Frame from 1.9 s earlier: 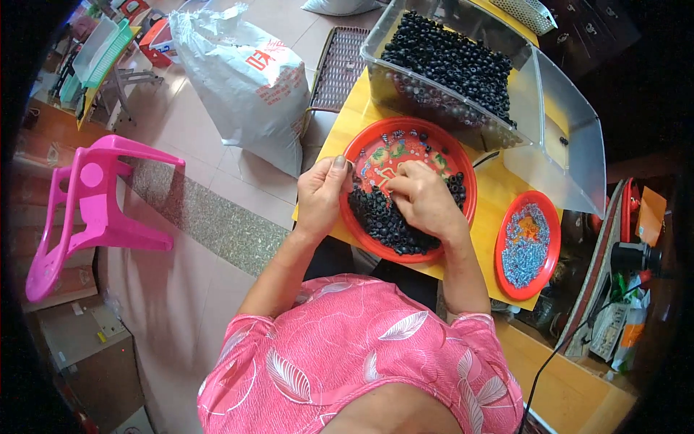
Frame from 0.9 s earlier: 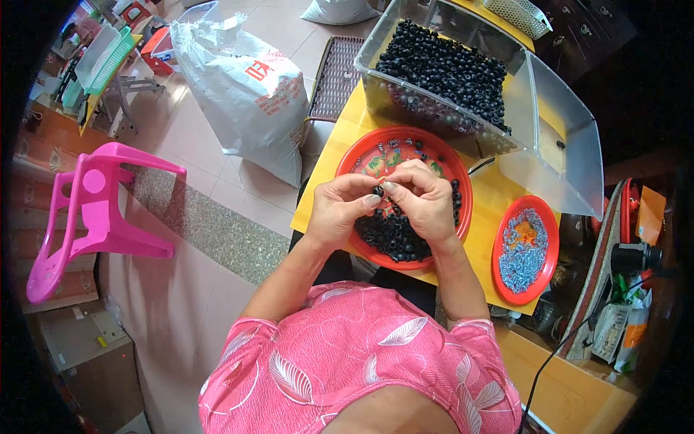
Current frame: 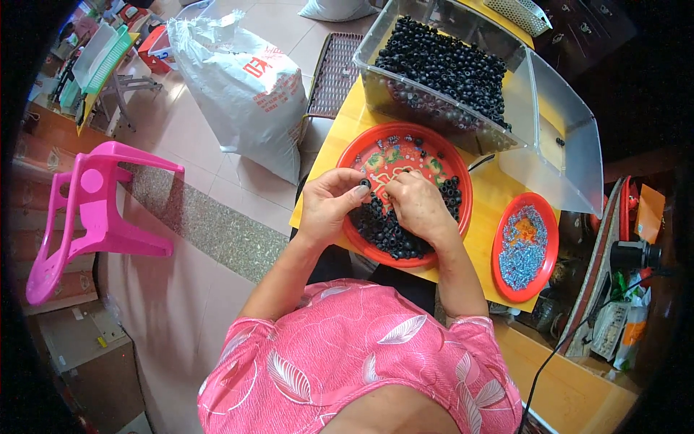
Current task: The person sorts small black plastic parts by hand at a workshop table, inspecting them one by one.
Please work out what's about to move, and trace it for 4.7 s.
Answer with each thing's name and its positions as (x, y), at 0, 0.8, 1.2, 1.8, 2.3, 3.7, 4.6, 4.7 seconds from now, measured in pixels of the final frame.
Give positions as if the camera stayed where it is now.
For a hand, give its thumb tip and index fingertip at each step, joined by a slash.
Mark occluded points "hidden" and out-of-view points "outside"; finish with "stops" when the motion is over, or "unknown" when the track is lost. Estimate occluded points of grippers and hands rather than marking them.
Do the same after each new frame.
small black plastic wheel: (365, 184) (379, 187) (379, 189) (384, 195) (389, 202) hidden hidden hidden
left hand: (365, 190)/(365, 178) (379, 194)/(379, 180) (379, 196)/(381, 182) (384, 204)/(386, 189) (388, 205)/(395, 193) (360, 180)/(362, 169) (384, 170)/(396, 159) (380, 172)/(393, 162)
right hand: (397, 196)/(394, 194) (404, 182)/(400, 173) (396, 187)/(394, 183) (398, 193)/(390, 184) (397, 201)/(387, 196) (528, 153)/(533, 143) (431, 161)/(434, 153) (432, 163)/(435, 154)

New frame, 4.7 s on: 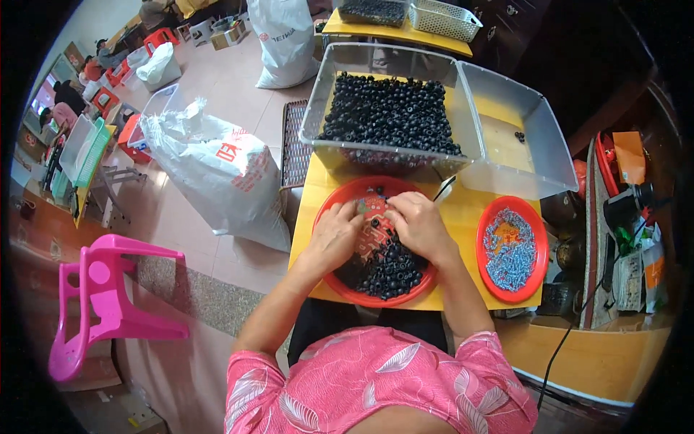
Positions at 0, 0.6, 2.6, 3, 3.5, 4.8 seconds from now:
handful of black plastic wheel pairs: hidden hidden (363, 246) (362, 258) (363, 257) (362, 263)
black plastic wheel pair: hidden hidden (366, 229) (365, 237) (390, 214) hidden
left hand: (355, 229)/(363, 216) (307, 215)/(308, 216) (329, 224)/(367, 209) (332, 230)/(374, 217) (327, 229)/(370, 217) (328, 231)/(377, 218)
right hand: (396, 209)/(396, 199) (413, 125)/(404, 107) (381, 243)/(374, 226) (375, 240)/(368, 228) (400, 207)/(389, 207) (380, 264)/(371, 248)

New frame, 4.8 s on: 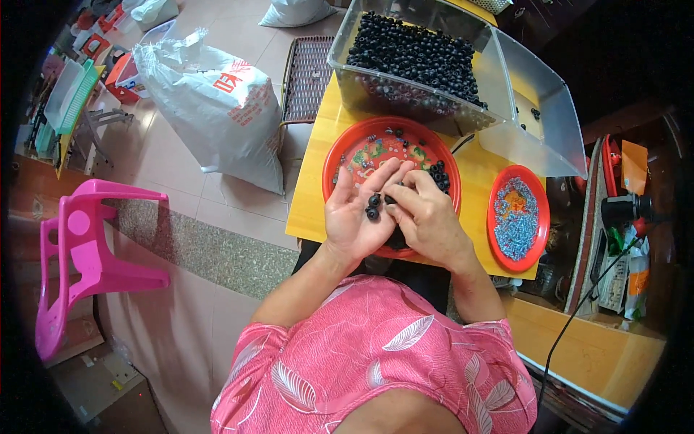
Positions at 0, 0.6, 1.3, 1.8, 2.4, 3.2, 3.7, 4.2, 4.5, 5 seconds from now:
handful of black plastic wheel pairs: (376, 205) (373, 213) (379, 193) (442, 146) hidden hidden hidden hidden hidden hidden
black plastic wheel pair: hidden hidden hidden hidden hidden hidden hidden (441, 32) (438, 32) (494, 30)
left hand: (342, 165)/(398, 158) (355, 168)/(403, 163) (356, 160)/(395, 153) (422, 104)/(466, 111) (487, 128)/(498, 111) (324, 96)/(329, 97) stops
right hand: (397, 208)/(390, 189) (386, 211)/(376, 196) (436, 159)/(430, 153) (432, 158)/(429, 159) (451, 163)/(448, 160) (437, 87)/(421, 77) (437, 84)/(427, 80) (445, 36)/(439, 30) (443, 35)/(436, 31) (501, 25)/(495, 22)

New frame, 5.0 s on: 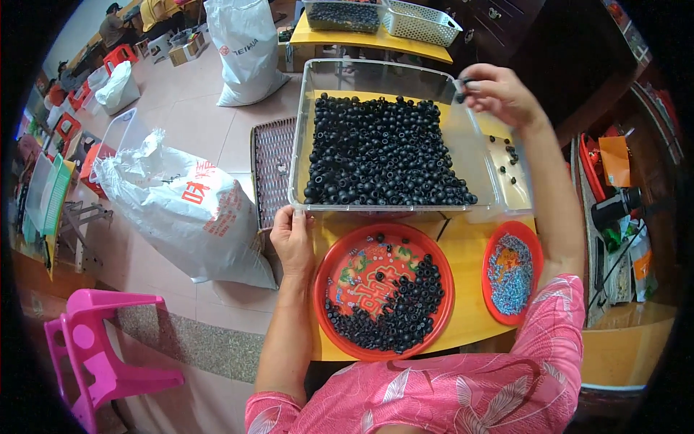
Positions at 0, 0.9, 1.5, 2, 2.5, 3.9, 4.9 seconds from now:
right hand: (470, 84)/(462, 80) (400, 129)/(391, 130) (405, 143)/(395, 148) (409, 138)/(406, 135) (449, 118)/(435, 107) (440, 110)/(441, 103) (410, 158)/(405, 156)

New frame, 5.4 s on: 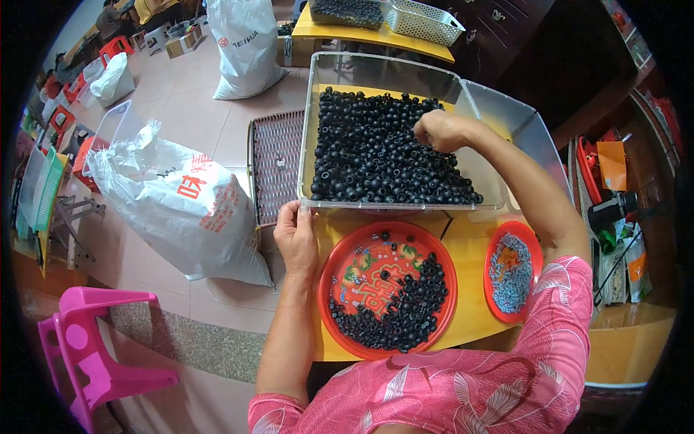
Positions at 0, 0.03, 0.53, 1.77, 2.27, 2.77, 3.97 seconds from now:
right hand: (432, 140)/(427, 143) (436, 144)/(431, 146) (436, 152)/(436, 147) (416, 159)/(413, 156) (514, 131)/(506, 120) (402, 150)/(388, 148) (454, 157)/(448, 156)

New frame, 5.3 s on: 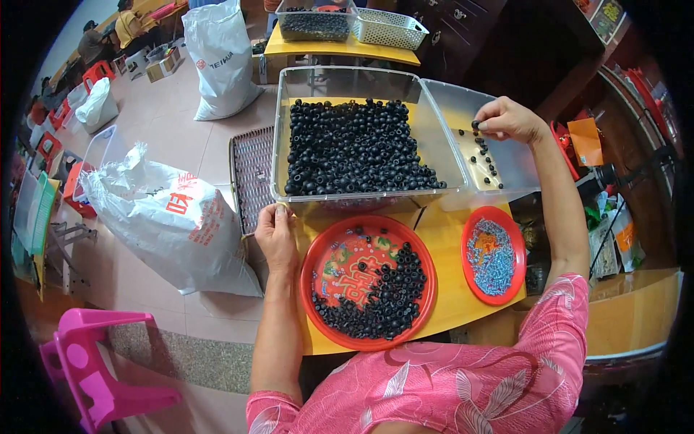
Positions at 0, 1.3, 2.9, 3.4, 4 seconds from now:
black plastic wheel pair: hidden hidden (463, 157) (463, 157) (467, 139)
left hand: (281, 207)/(286, 207) (270, 210)/(273, 208) stops
right hand: (481, 127)/(478, 130) (496, 137)/(498, 136) (455, 141)/(449, 141) (443, 146)/(441, 143) (461, 145)/(448, 139)

